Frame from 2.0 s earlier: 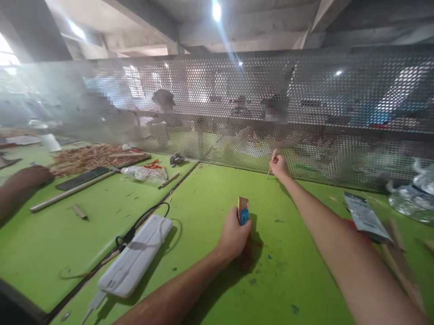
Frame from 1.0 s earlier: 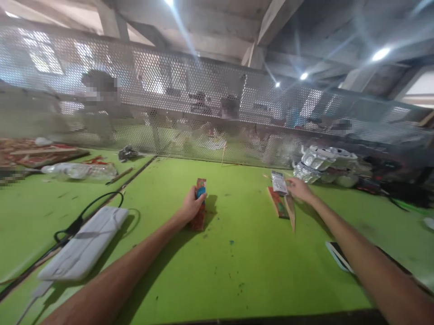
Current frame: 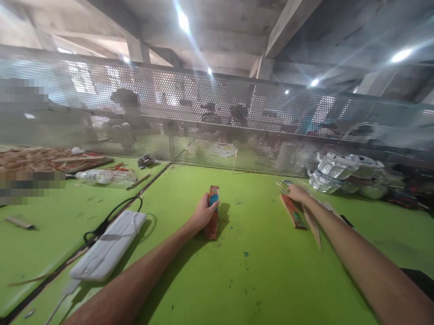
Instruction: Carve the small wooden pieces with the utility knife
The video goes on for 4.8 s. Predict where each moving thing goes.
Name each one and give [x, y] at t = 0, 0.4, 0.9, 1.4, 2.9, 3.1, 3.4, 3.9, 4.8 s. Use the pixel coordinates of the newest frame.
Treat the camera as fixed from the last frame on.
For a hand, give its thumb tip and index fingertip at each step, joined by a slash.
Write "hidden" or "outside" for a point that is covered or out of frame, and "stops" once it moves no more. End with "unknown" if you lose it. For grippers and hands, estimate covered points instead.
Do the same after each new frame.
wooden block painted blue and red: [213, 212] [212, 214] [213, 214] [211, 216] [232, 223] [263, 220] [289, 216] [283, 216] [283, 216]
wooden block painted red and green: [293, 211] [293, 211] hidden hidden [286, 203] [303, 188] [307, 183] [255, 197] [216, 198]
utility knife: [285, 188] [289, 182] [256, 190] [257, 188] hidden hidden hidden hidden [342, 218]
long tapered wooden handle piece: [334, 212] [334, 212] [334, 212] [334, 212] [334, 212] [334, 212] [334, 212] [334, 212] [347, 230]
left hand: [219, 200]/[215, 202] [221, 201]/[217, 200] [221, 200]/[218, 199] [221, 198]/[222, 197] [233, 219]/[232, 205] [261, 213]/[264, 209] [285, 213]/[284, 199] [247, 206]/[247, 197] [222, 206]/[219, 199]
right hand: [284, 194]/[287, 195] [283, 178]/[285, 176] [256, 193]/[260, 195] [254, 195]/[252, 189] [284, 200]/[285, 203] [304, 180]/[289, 187] [308, 178]/[301, 183] [256, 194]/[250, 193] [347, 221]/[343, 224]

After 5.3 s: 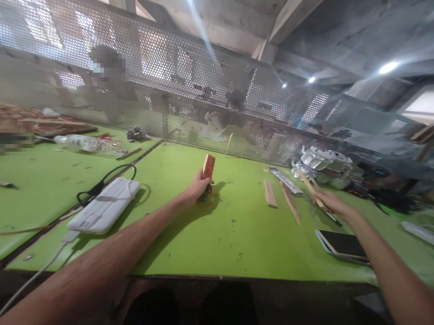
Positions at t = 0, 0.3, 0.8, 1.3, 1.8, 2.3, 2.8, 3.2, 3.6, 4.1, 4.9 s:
wooden block painted red and green: [207, 176] [207, 175] [207, 176] [211, 184] [217, 188] [223, 186] [223, 186] [224, 184] [225, 186] [225, 189] [234, 177]
utility knife: [280, 194] [260, 190] [243, 188] [240, 189] [236, 191] [237, 189] [238, 193] [238, 192] [252, 184] [238, 191] [253, 178]
long tapered wooden handle piece: [283, 198] [257, 189] [241, 191] [245, 193] stops
left hand: [213, 181]/[211, 175] [213, 180]/[211, 175] [212, 177]/[210, 177] [218, 178]/[216, 183] [219, 179]/[222, 186] [224, 191]/[225, 175] [229, 197]/[230, 181] [233, 198]/[231, 182] [218, 168]/[232, 183] [222, 182]/[224, 187] [236, 192]/[227, 184]

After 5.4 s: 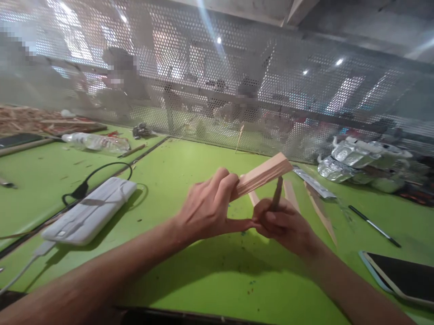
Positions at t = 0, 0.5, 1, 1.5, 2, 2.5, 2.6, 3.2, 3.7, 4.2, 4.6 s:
wooden block painted red and green: [256, 179] [258, 182] [257, 187] [245, 202] [251, 217] [254, 218] [246, 208] [240, 254] stops
utility knife: [277, 197] [281, 199] [277, 200] [292, 211] [309, 190] [324, 173] [313, 174] [293, 177] [289, 204] [273, 219] [269, 219]
left hand: [262, 216]/[238, 185] [260, 219]/[241, 187] [265, 241]/[244, 192] [219, 186]/[243, 213] [219, 204]/[259, 221] [247, 244]/[242, 220] [251, 231]/[241, 216] [256, 245]/[228, 242] [261, 240]/[234, 244] [258, 239]/[237, 242] [256, 238]/[235, 240]
right hand: [263, 212]/[257, 219] [262, 212]/[256, 224] [262, 215]/[256, 219] [267, 223]/[264, 227] unknown

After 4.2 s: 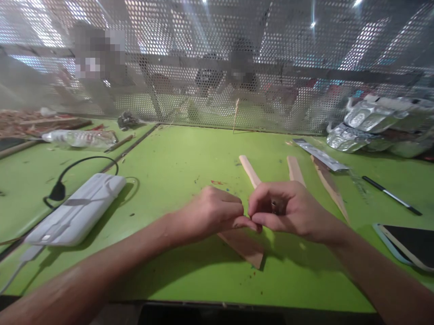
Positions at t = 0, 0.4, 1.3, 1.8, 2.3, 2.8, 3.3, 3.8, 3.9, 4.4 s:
utility knife: [275, 204] [270, 204] [258, 195] [256, 192] [261, 183] [262, 186] [267, 164] stops
left hand: [258, 227]/[237, 230] [256, 225]/[233, 227] [255, 226]/[235, 226] [256, 224]/[235, 225] [254, 223]/[227, 231] [255, 224]/[226, 232] [249, 202]/[241, 204] [240, 191]/[239, 202] [239, 189]/[236, 203] [238, 188]/[243, 199]
right hand: [249, 227]/[253, 222] [243, 225]/[248, 221] [241, 226]/[250, 221] [240, 222]/[248, 218] [251, 219]/[250, 214] [252, 222]/[250, 216] [255, 186]/[255, 187] [254, 184]/[256, 186] stops

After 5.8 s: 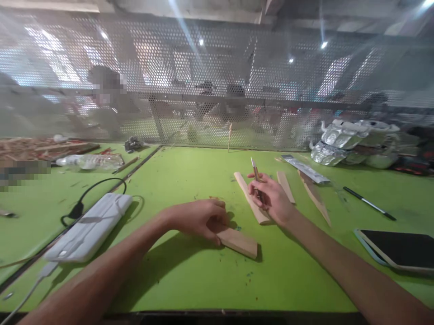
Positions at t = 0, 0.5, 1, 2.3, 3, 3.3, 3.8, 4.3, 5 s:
wooden block painted red and green: [232, 239] [223, 189] [223, 188] [208, 174] [227, 191] [215, 182] [219, 179] stops
utility knife: [256, 176] [259, 175] [238, 194] [244, 167] [254, 169] [236, 180] [238, 188] [241, 184] [246, 175]
left hand: [224, 246]/[222, 231] [221, 182]/[226, 195] [220, 179]/[226, 191] [208, 168]/[209, 177] [227, 180]/[225, 195] [218, 178]/[218, 181] [226, 193]/[224, 182] [232, 197]/[225, 184] [232, 200]/[224, 187]
right hand: [251, 181]/[250, 181] [257, 176]/[252, 183] [236, 197]/[229, 196] [242, 169]/[238, 170] [251, 169]/[247, 171] [239, 179]/[233, 176] [233, 188]/[225, 185] [237, 185]/[230, 179] [244, 177]/[238, 173]

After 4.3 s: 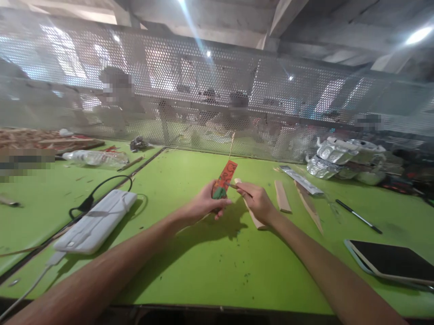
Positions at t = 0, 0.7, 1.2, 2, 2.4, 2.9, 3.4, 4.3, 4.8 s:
wooden block painted red and green: [223, 183] [225, 184] [225, 186] [219, 181] [214, 179] [216, 180] [214, 178] [216, 179] [213, 181]
utility knife: [241, 190] [246, 182] [249, 182] [252, 181] [282, 166] [271, 165] [299, 174] [234, 190] [232, 194]
left hand: [233, 201]/[227, 189] [233, 204]/[226, 191] [230, 204]/[226, 192] [227, 198]/[222, 188] [223, 189]/[216, 183] [223, 190]/[215, 185] [221, 187]/[212, 183] [228, 195]/[222, 187] [228, 195]/[220, 189]
right hand: [238, 190]/[231, 184] [244, 183]/[238, 179] [245, 182]/[241, 179] [252, 181]/[248, 183] [280, 166]/[278, 169] [270, 168]/[267, 169] [294, 179]/[301, 179] [233, 190]/[225, 191] [229, 194]/[222, 195]

